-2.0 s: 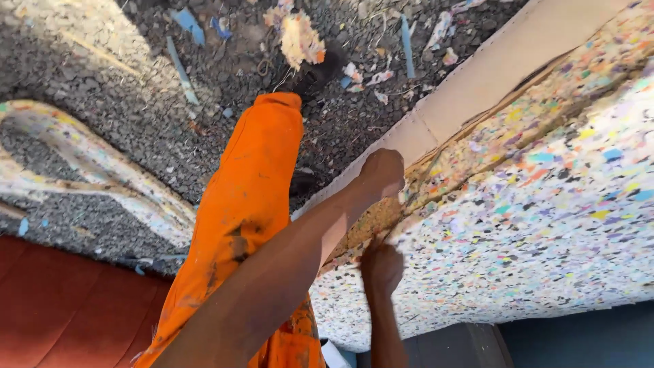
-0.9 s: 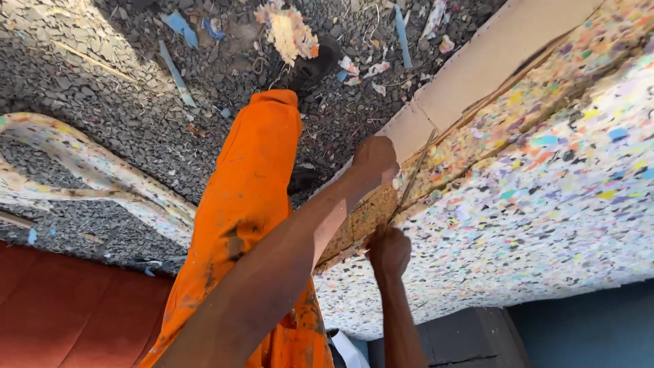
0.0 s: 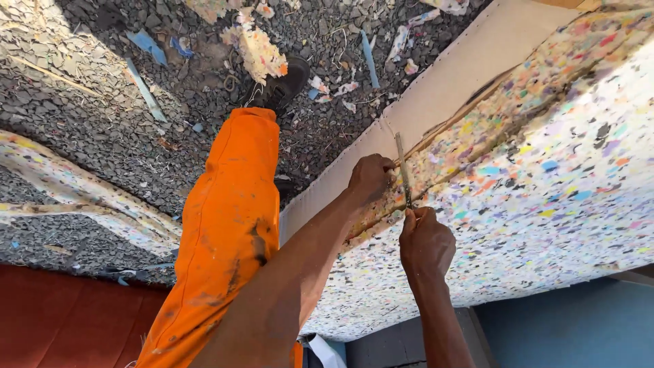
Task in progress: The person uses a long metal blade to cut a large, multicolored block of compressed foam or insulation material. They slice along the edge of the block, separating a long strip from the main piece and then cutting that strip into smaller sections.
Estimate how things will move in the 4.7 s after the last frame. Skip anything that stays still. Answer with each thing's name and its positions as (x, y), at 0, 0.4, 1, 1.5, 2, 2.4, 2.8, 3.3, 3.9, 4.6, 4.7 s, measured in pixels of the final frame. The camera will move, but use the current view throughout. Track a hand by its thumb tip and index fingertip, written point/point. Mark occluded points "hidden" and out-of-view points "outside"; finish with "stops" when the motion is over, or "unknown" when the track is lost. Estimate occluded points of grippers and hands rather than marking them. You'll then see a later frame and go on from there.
long metal blade: (404, 172) (396, 197) (390, 188) (400, 168) (402, 162) (376, 216) (374, 210) (379, 192) (384, 179) (365, 198) (355, 208)
tan foam scrap: hidden (391, 177) (381, 183) (353, 155) (326, 129) stops
small multicolored foam sliver: hidden hidden hidden hidden hidden hidden hidden (373, 185) (376, 179) (358, 186) (358, 182)
left hand: (388, 171)/(395, 170) (389, 174)/(391, 178) (387, 164)/(384, 169) (366, 171)/(375, 161) (385, 183)/(388, 184) (384, 178)/(384, 185) (382, 186)/(383, 188) (373, 179)/(368, 181) (365, 171)/(363, 175) (343, 177)/(343, 180) (336, 175)/(337, 176)
right hand: (410, 212)/(415, 222) (385, 248)/(390, 262) (375, 236)/(378, 248) (387, 215)/(386, 229) (389, 206)/(383, 224) (361, 255)/(355, 276) (355, 253)/(349, 271) (356, 240)/(350, 256) (356, 230)/(350, 244) (338, 243)/(337, 253) (321, 244)/(323, 257)

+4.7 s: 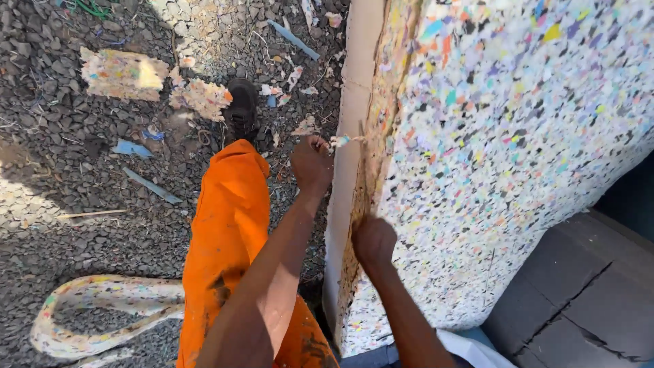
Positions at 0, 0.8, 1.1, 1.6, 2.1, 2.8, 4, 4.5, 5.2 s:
long metal blade: (365, 169) (392, 308) (435, 262) (437, 134) (481, 82) (406, 225) (409, 223) (398, 247) (406, 223)
left hand: (321, 146)/(323, 147) (351, 238)/(358, 239) (353, 226)/(358, 245) (372, 236)/(363, 219) (365, 237)/(356, 220) (374, 315)/(344, 288) (360, 331)/(334, 283) (333, 304)/(342, 308) (358, 287)/(350, 272)
right hand: (354, 221)/(365, 232) (379, 365)/outside (406, 320)/(397, 326) (422, 157)/(418, 158) (434, 162)/(428, 166) (385, 269)/(384, 268) (383, 259)/(393, 252) (386, 257)/(393, 267) (382, 259)/(390, 251)

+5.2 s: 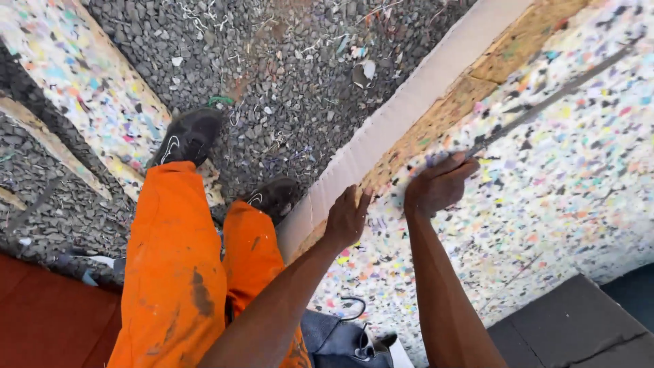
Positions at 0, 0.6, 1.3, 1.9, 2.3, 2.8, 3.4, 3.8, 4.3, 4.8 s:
long metal blade: (555, 96) (542, 102) (597, 58) outside outside outside (415, 105) (423, 93) (452, 105) (469, 124)
left hand: (368, 207)/(368, 184) (392, 175)/(369, 172) (401, 125)/(375, 123) (611, 47)/outside (620, 31)/outside (384, 136)/(367, 136) (423, 130)/(423, 128) (435, 132)/(439, 131) (454, 136)/(459, 137) (444, 140)/(437, 142)
right hand: (458, 157)/(469, 156) (456, 157)/(454, 165) (528, 146)/(506, 158) outside outside outside (455, 117)/(474, 135) (469, 103)/(461, 105) (508, 124)/(493, 119) (519, 155)/(505, 152)

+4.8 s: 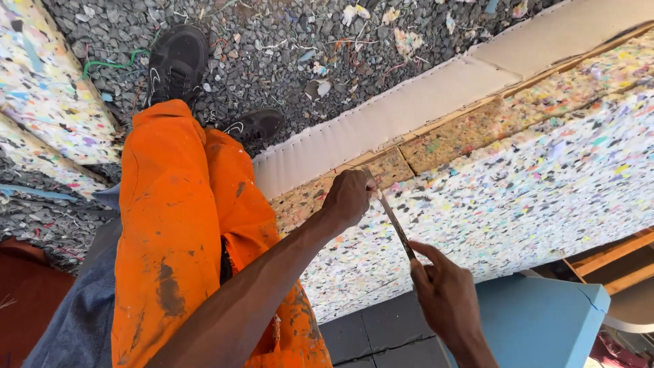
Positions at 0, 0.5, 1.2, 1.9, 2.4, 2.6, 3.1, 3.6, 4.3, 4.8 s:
long metal blade: (391, 217) (369, 193) (346, 222) (394, 179) (355, 186) (304, 214) (351, 196) (317, 218) (280, 224) (278, 240)
left hand: (370, 195)/(364, 195) (357, 191)/(364, 195) (349, 181)/(353, 181) (348, 210)/(344, 211) (349, 206)/(342, 204) (342, 201)/(335, 200) (353, 231)/(352, 214) (335, 206)/(340, 206) (329, 203)/(326, 203) (319, 233)/(307, 220)
right hand: (414, 260)/(406, 248) (370, 243)/(376, 235) (311, 272)/(301, 288) (347, 224)/(334, 233) (279, 234)/(305, 226) (239, 256)/(254, 251) (312, 222)/(309, 222) (278, 240)/(272, 251) (225, 272)/(227, 269) (212, 282)/(222, 275)

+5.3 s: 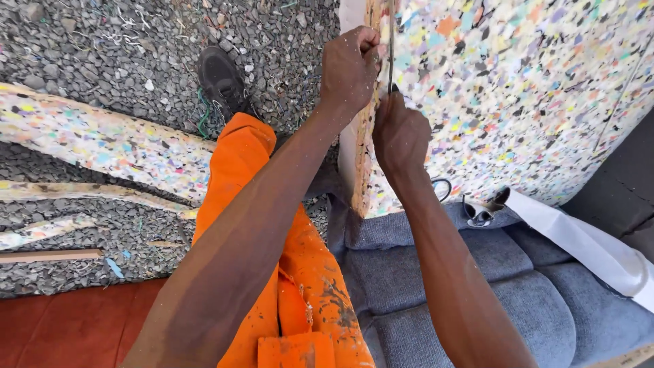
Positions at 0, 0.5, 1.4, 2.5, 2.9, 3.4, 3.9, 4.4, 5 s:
long metal blade: (391, 46) (388, 68) (385, 123) (380, 107) (376, 134) (368, 154) (371, 165) (375, 172) (374, 141)
speckled foam strip with yellow tip: (382, 49) (379, 41) (357, 63) (348, 62) (265, 50) (250, 23) stops
white speckled foam strip: hidden hidden hidden hidden hidden (362, 115) (361, 119) (339, 138) (223, 44)
left hand: (378, 46)/(379, 57) (376, 45)/(377, 60) (339, 58)/(340, 57) (351, 103)/(346, 104) (352, 132)/(338, 126) (357, 136)/(354, 135) (349, 134)/(345, 133) (321, 142)/(319, 141) (268, 79)/(213, 46)
right hand: (384, 104)/(384, 114) (369, 140)/(374, 152) (372, 198)/(376, 201) (367, 173)/(372, 170) (372, 193)/(370, 198) (366, 218)/(367, 213) (363, 222)/(366, 222) (367, 226)/(368, 225) (368, 210)/(368, 219)

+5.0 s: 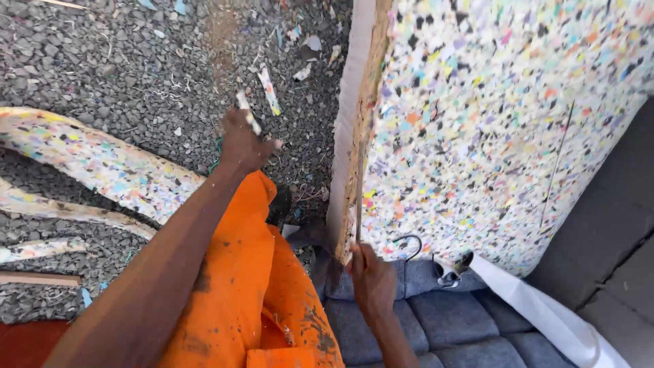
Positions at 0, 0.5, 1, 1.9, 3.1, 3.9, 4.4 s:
long metal blade: (361, 194) (378, 5) outside outside outside (406, 6) outside
white speckled foam strip: (248, 112) outside stops
left hand: (284, 140)/(246, 113) (375, 124)/(372, 105) outside (390, 20)/(389, 28) (382, 38)/(386, 29) (369, 47)/(379, 45) (394, 8)/(393, 41)
right hand: (352, 249)/(352, 259) (411, 64)/(406, 73) outside outside (449, 5)/(439, 3) (450, 26)/(440, 22) outside

